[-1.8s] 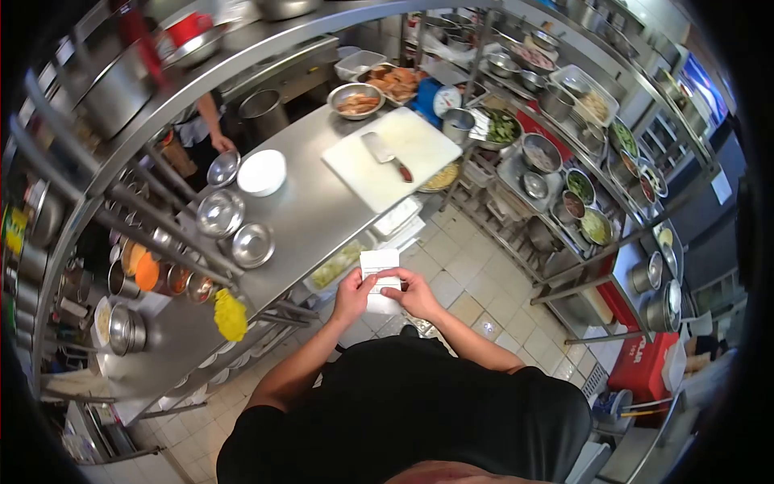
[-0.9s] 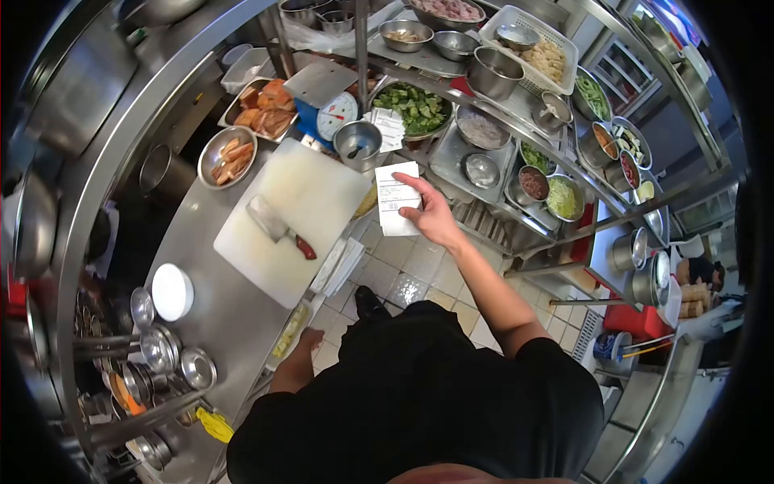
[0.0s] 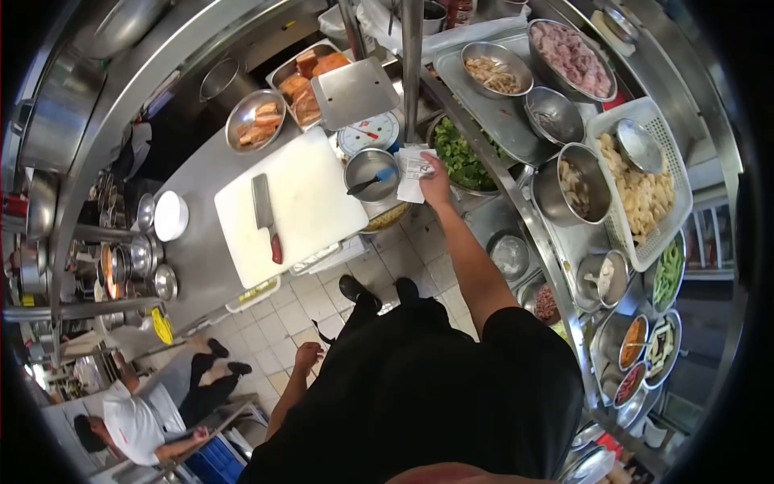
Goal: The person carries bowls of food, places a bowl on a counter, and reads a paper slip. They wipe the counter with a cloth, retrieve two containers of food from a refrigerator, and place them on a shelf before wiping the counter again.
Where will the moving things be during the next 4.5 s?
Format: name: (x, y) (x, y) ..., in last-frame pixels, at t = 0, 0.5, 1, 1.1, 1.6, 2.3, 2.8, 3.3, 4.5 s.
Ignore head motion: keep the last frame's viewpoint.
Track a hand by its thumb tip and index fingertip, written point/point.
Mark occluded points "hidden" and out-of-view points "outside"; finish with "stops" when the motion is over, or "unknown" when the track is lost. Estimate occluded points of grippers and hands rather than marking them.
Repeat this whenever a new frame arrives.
small steel bowl: (145, 212) (145, 212) (145, 212) (145, 212) (145, 212) (145, 212) (142, 216) (133, 255) (141, 254)
white bowl: (171, 215) (171, 215) (171, 215) (171, 215) (171, 215) (171, 215) (171, 215) (171, 215) (154, 204)
left hand: (320, 346)/(321, 345) (314, 355)/(311, 346) (326, 378)/(323, 374) (332, 392)/(327, 389) (330, 421)/(323, 415) (275, 412)/(274, 408) (253, 412)/(253, 409) (262, 409)/(259, 405) (235, 401)/(234, 396)
right hand: (422, 179)/(424, 156) (456, 224)/(457, 222) (430, 273)/(435, 271) (404, 279)/(409, 276) (282, 339)/(281, 339) (143, 243)/(140, 238) (139, 225)/(139, 223) (133, 268)/(129, 267) (152, 224)/(152, 221)

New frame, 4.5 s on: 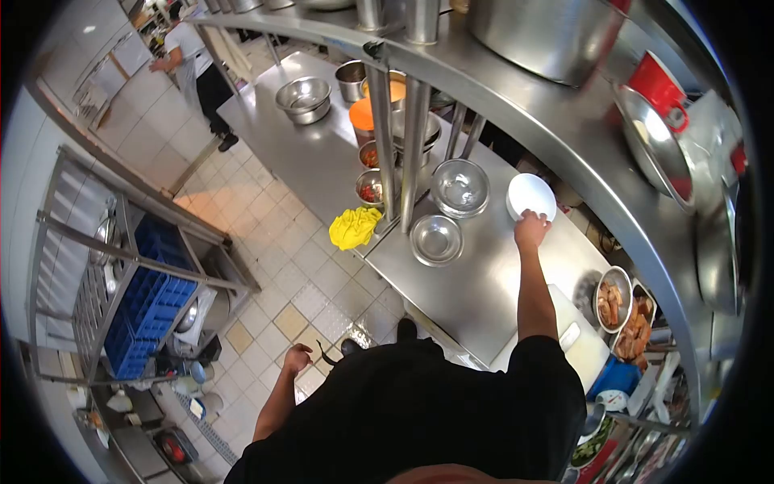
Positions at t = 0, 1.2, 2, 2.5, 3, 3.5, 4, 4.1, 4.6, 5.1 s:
yellow cloth: (354, 227) (334, 206) (270, 144) (248, 135) (224, 107) (221, 101) (283, 153) (308, 177) (361, 279) (489, 282)
left hand: (307, 360)/(309, 354) (265, 366)/(265, 366) (224, 236)/(224, 231) (248, 134)/(247, 121) (224, 106)/(224, 101) (229, 99)/(228, 97) (271, 168)/(279, 160) (289, 192)/(302, 188) (346, 275)/(362, 274) (495, 299)/(504, 275)
right hand: (524, 218)/(525, 215) (310, 217)/(327, 196) (253, 151)/(262, 136) (257, 115)/(265, 118) (231, 117)/(246, 109) (242, 134)/(263, 121) (272, 212)/(289, 210) (288, 287)/(303, 294) (288, 326)/(296, 333) (278, 385)/(281, 387)

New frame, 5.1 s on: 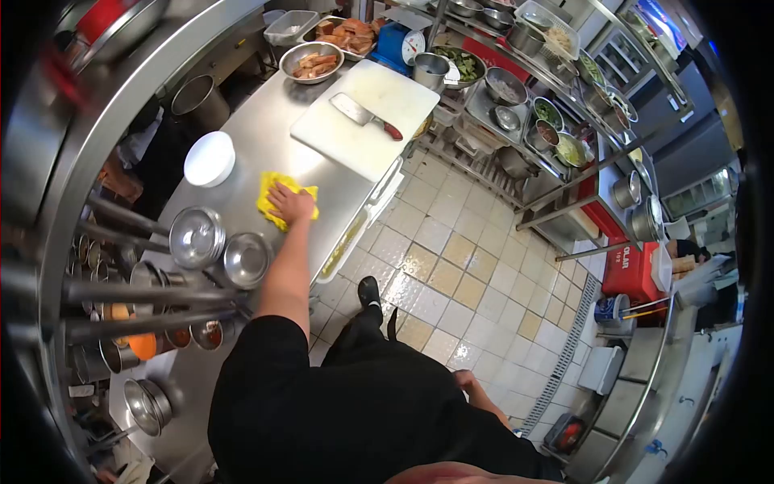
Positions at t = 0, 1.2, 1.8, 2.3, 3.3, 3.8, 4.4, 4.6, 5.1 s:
white bowl: (209, 159) (209, 159) (228, 147) (209, 160) stops
yellow cloth: (285, 198) (391, 232) (388, 147) (320, 187) (317, 196) stops
left hand: (301, 190)/(276, 184) (375, 240)/(372, 230) (350, 98)/(336, 85) (332, 207)/(321, 200) (386, 248)/(367, 238) (442, 267)/(432, 263) (439, 270)/(437, 271) (438, 281)/(434, 282) (435, 264)/(431, 267)
right hand: (448, 384)/(449, 381) (487, 166)/(486, 170) (513, 181)/(513, 187) (497, 208)/(499, 213) (490, 201)/(486, 201) outside outside outside outside

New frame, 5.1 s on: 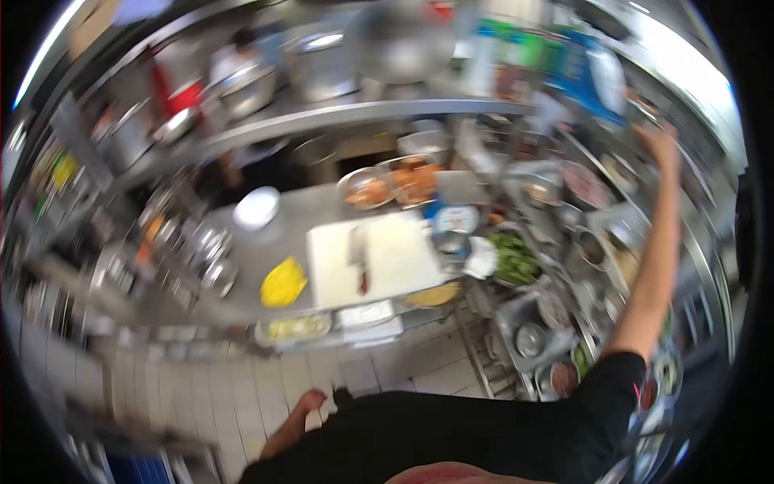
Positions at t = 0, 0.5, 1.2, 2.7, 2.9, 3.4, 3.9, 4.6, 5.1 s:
left hand: (325, 400)/(323, 400) (305, 433)/(304, 432) (286, 464)/(284, 455) (230, 422)/(230, 420) (244, 426)/(244, 422) (262, 454)/(265, 453) (204, 328)/(202, 328) (221, 327)/(216, 314) (254, 455)/(249, 451)
right hand: (638, 128)/(660, 127) (496, 224)/(490, 211) (299, 414)/(306, 418) (91, 21)/outside (61, 135)/(60, 109) (261, 297)/(262, 281) (261, 298)/(266, 285) (265, 295)/(269, 282) (102, 47)/(109, 30)

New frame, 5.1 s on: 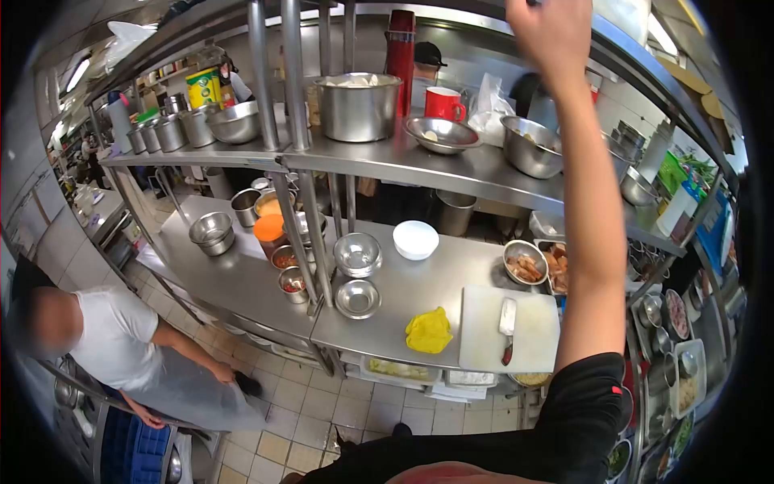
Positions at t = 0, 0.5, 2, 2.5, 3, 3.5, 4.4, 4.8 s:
purple cloth: hidden (576, 65) (417, 421) (291, 363) (290, 419) (317, 371) outside outside
left hand: (306, 479)/(298, 472) (331, 437)/(329, 437) (317, 453)/(314, 450) (280, 352)/(293, 347) (283, 413)/(320, 416) (317, 393)/(309, 374) (319, 458)/(315, 457) outside
right hand: outside (604, 92)/(594, 70) (406, 424)/(407, 424) (310, 358)/(301, 357) (299, 376)/(289, 380) (311, 379)/(307, 363) outside (449, 166)/(538, 50)

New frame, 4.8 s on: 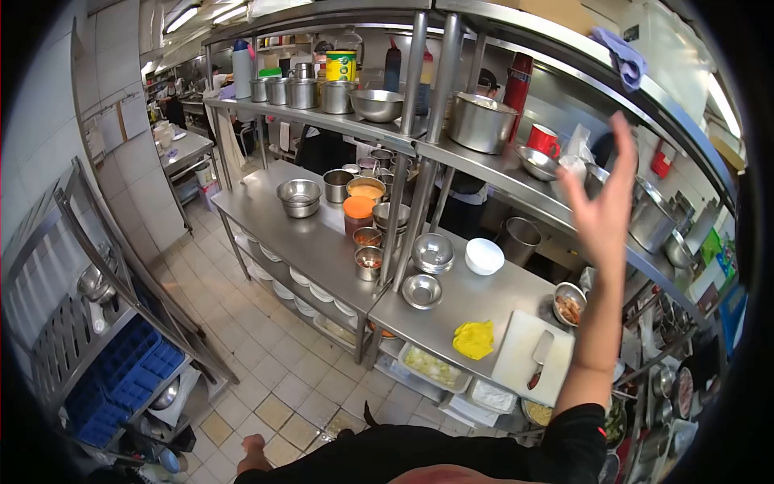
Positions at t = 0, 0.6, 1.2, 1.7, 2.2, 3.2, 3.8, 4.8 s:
shallow steel dish: (541, 163) (541, 163) (541, 163) (541, 163) (541, 163) (535, 202) (422, 305) hidden
left hand: (259, 437)/(256, 441) (316, 354)/(313, 352) (365, 402)/(354, 405) (366, 379)/(361, 380) (339, 365)/(342, 363) (486, 254)/(501, 267) (417, 301)/(415, 306) outside
right hand: (570, 165)/(617, 120) (444, 417)/(449, 418) (558, 328)/(557, 319) (544, 157)/(539, 148) (541, 154)/(540, 149) (549, 236)/(551, 228) (518, 369)/(512, 372) outside

